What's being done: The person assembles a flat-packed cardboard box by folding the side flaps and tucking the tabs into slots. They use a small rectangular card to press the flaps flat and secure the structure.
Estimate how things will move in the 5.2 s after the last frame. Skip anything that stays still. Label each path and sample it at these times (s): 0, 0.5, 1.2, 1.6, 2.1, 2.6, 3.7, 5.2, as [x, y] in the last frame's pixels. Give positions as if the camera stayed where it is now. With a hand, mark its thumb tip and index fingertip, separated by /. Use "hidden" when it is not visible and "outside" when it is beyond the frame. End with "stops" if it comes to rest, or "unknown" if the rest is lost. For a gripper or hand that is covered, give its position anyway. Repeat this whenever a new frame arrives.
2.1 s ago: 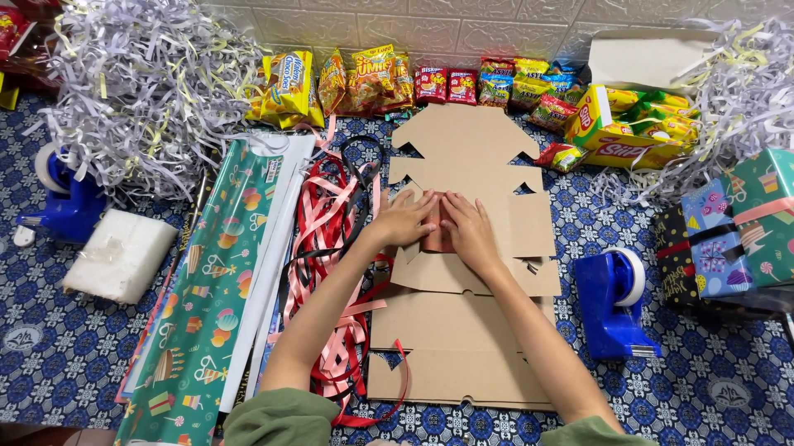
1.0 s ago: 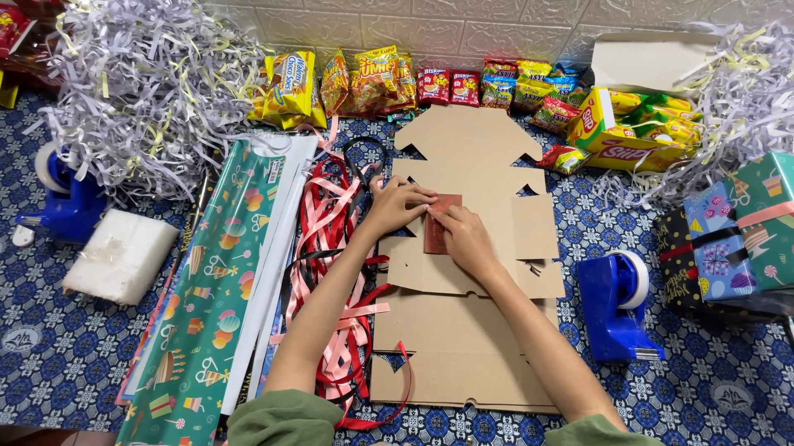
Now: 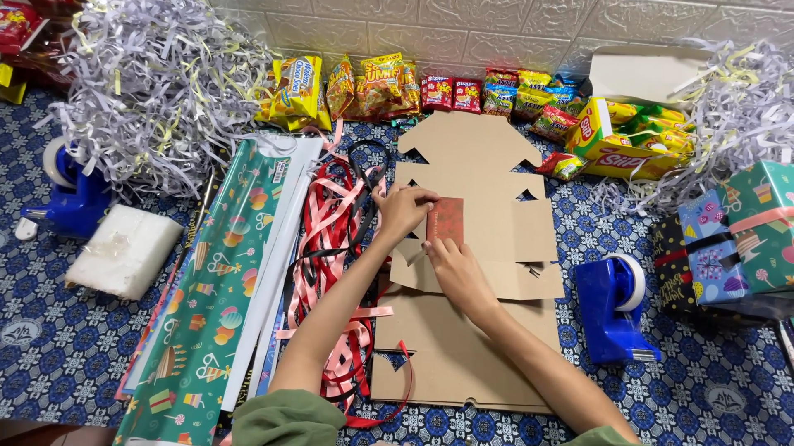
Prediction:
flat cardboard box blank with red printed side: [473, 211] [473, 213] [473, 211] [474, 210] [472, 218] [472, 223] [462, 246] [466, 260]
left hand: [432, 205]/[438, 202] [428, 204]/[428, 183] [429, 200]/[447, 195] [421, 200]/[434, 189] [403, 193]/[419, 203] [411, 204]/[424, 199] [445, 238]/[443, 230] [487, 262]/[496, 239]
right hand: [444, 262]/[429, 248] [444, 272]/[428, 258] [447, 271]/[432, 261] [445, 257]/[449, 248] [449, 270]/[442, 238] [434, 281]/[435, 243] [457, 305]/[454, 262] [528, 218]/[537, 206]

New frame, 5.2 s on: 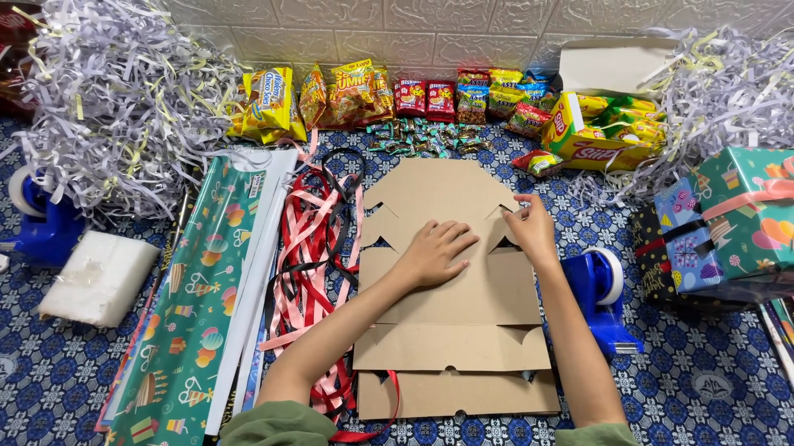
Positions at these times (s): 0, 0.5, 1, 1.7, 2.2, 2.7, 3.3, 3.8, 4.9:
left hand: [467, 263]/[475, 240] [463, 263]/[481, 237] [450, 243]/[460, 212] [464, 259]/[479, 234] [466, 260]/[476, 232] [466, 261]/[476, 233] [470, 253]/[464, 236] [476, 267]/[488, 247] [387, 241]/[370, 212]
right hand: [506, 216]/[514, 204] [508, 203]/[497, 218] [480, 233]/[477, 224] [482, 219]/[488, 219] [482, 231]/[491, 231] [483, 250]/[493, 249] [525, 232]/[531, 213] [508, 213]/[512, 193] [455, 223]/[457, 209]

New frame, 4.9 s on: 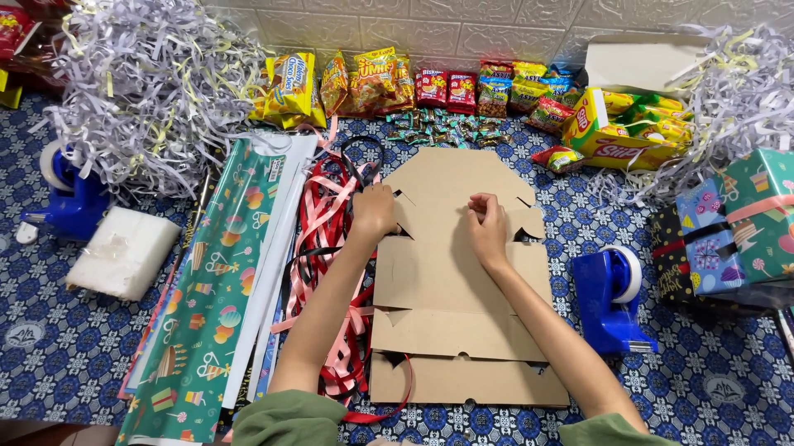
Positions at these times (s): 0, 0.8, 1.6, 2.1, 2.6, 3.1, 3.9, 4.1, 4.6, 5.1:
left hand: [402, 230]/[386, 200] [419, 210]/[418, 193] [421, 226]/[423, 220] [416, 228]/[416, 215] [417, 228]/[418, 215] [418, 214]/[417, 184] [415, 205]/[428, 195] [416, 205]/[429, 203] [413, 176]/[416, 195] [450, 207]/[443, 177]
right hand: [471, 214]/[474, 201] [443, 232]/[431, 220] [447, 229]/[430, 224] [436, 229]/[425, 225] [426, 239]/[419, 239] [425, 243]/[416, 241] [422, 245]/[416, 246] [417, 247]/[414, 251] [424, 241]/[413, 228] [454, 231]/[456, 214]

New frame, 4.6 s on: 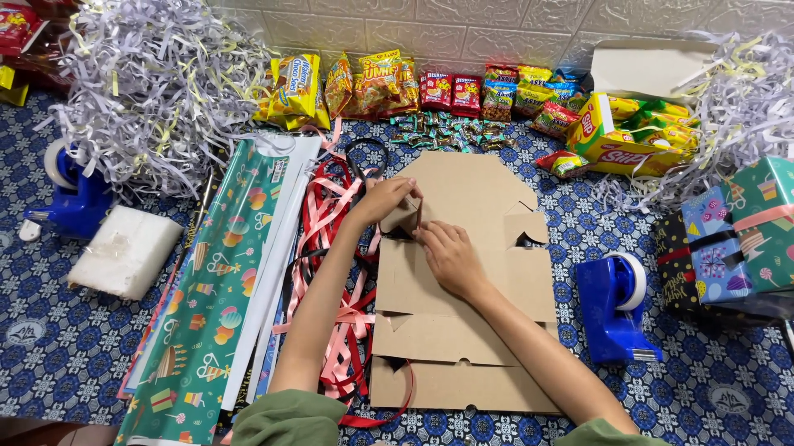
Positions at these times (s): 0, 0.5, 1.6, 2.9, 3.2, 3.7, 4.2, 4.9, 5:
left hand: [417, 180]/[420, 199] [454, 212]/[447, 182] [462, 221]/[463, 205] [473, 265]/[462, 243] [463, 267]/[455, 254] [425, 281]/[430, 280] [394, 260]/[407, 275] [452, 264]/[455, 231] [451, 264]/[455, 231]
right hand: [427, 245]/[416, 233] [457, 236]/[460, 219] [470, 136]/[473, 118] [482, 233]/[473, 221] [497, 306]/[470, 264] [483, 354]/[462, 290] [485, 349]/[459, 292] [463, 258]/[457, 244] [459, 263]/[455, 241]

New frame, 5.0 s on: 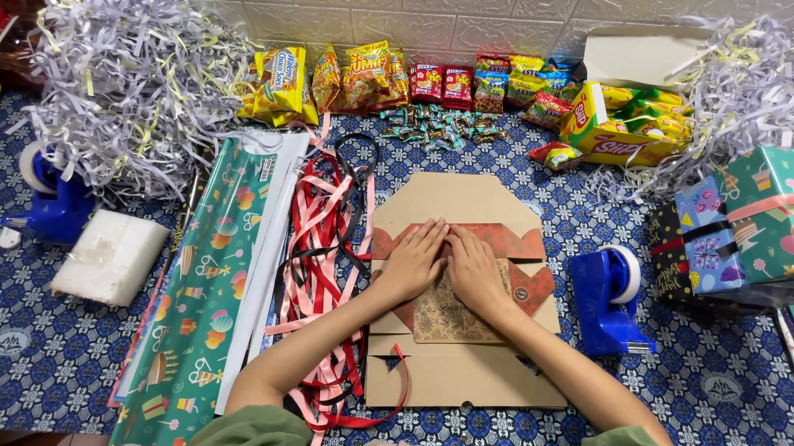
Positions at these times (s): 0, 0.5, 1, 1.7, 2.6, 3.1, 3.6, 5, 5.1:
flat cardboard box blank with red printed side: [460, 265] [460, 264] [460, 264] [460, 265] [461, 266] [464, 265] [464, 260] [451, 289] [451, 289]
left hand: [444, 260]/[448, 228] [445, 261]/[446, 229] [445, 262]/[440, 227] [447, 265]/[431, 228] [443, 261]/[443, 229] [433, 231]/[436, 218] [405, 196]/[424, 204] [469, 248]/[476, 219] [474, 243]/[474, 211]
right hand: [453, 260]/[448, 238] [450, 259]/[455, 233] [451, 257]/[469, 226] [458, 255]/[485, 226] [479, 248]/[466, 231] [485, 364]/[445, 277] [492, 318]/[472, 283] [518, 186]/[525, 187] [515, 193]/[522, 197]

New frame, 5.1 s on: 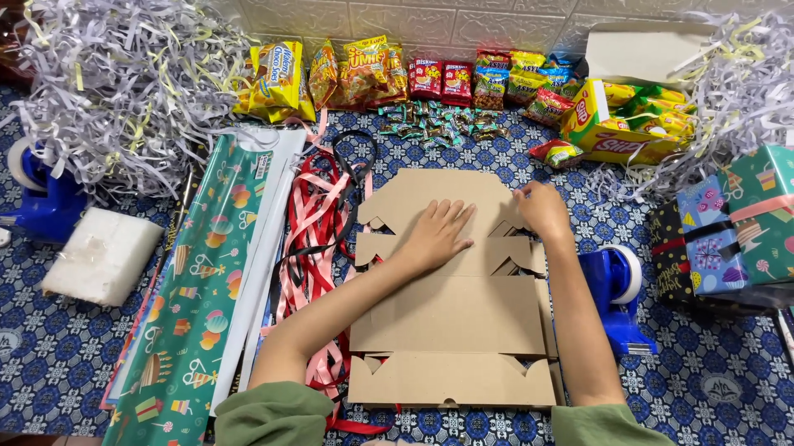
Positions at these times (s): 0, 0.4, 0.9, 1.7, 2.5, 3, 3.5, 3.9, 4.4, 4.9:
left hand: [474, 242]/[474, 210] [477, 239]/[476, 209] [477, 245]/[485, 216] [475, 245]/[481, 220] [474, 224]/[482, 194] [467, 232]/[481, 209] [467, 233]/[480, 208] [468, 233]/[480, 209] [468, 233]/[481, 210] [473, 236]/[465, 203]
right hand: [516, 192]/[522, 195] [509, 200]/[516, 203] [509, 194]/[517, 201] [500, 208]/[498, 202] [479, 212]/[483, 211] [485, 203]/[487, 202] [483, 189]/[492, 190] [484, 211]/[496, 211] [486, 239]/[499, 240] [478, 252]/[479, 250]

